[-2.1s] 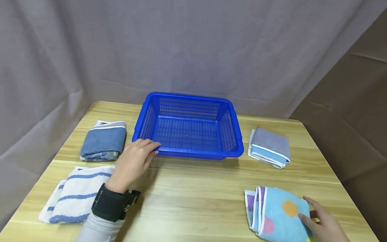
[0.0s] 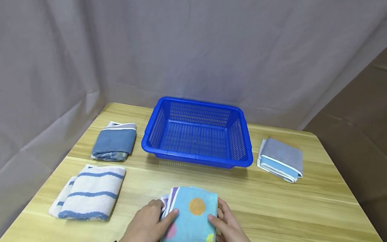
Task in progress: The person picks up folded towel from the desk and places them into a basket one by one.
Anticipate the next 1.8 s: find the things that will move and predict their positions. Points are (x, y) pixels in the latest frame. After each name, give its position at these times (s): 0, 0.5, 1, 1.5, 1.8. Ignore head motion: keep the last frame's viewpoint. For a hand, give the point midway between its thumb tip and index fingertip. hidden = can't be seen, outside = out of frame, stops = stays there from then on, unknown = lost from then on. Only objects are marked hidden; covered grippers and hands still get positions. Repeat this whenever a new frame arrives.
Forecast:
light blue polka-dot towel: (192, 215) (196, 216) (199, 206) (200, 208) hidden
left hand: (178, 211) (184, 212) (182, 199) (188, 193) unknown
right hand: (217, 204) (218, 201) (225, 194) (228, 194) unknown

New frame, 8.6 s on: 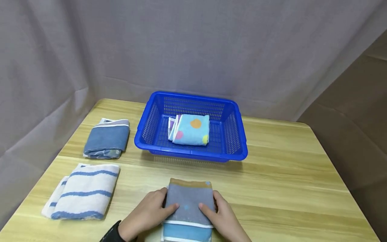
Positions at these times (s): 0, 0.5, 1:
grey and light blue towel: (189, 210) (194, 203) hidden
left hand: (184, 200) (189, 188) unknown
right hand: (206, 197) (212, 188) unknown

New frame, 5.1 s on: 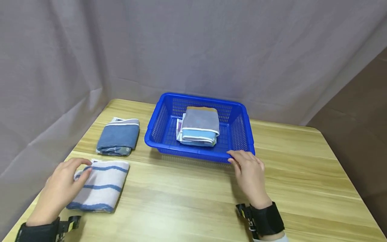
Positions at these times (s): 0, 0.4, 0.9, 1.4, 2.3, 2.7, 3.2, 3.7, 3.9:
white towel with blue stripes: (97, 186) (105, 187) (146, 197) (188, 203) (188, 203) (191, 200) (195, 198) (198, 211) (206, 184)
left hand: (102, 167) (109, 181) (150, 188) (189, 193) (180, 197) (187, 189) (190, 189) (189, 208) (192, 185)
right hand: (234, 155) (234, 155) (234, 155) (234, 155) (211, 203) (208, 195) (213, 190) unknown

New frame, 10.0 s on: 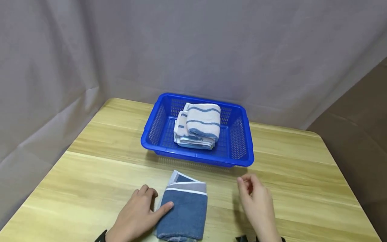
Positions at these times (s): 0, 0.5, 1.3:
dark blue towel with white trim: (183, 208) (188, 208) (197, 202)
left hand: (174, 200) (182, 205) (190, 193)
right hand: (241, 178) (209, 201) (213, 191)

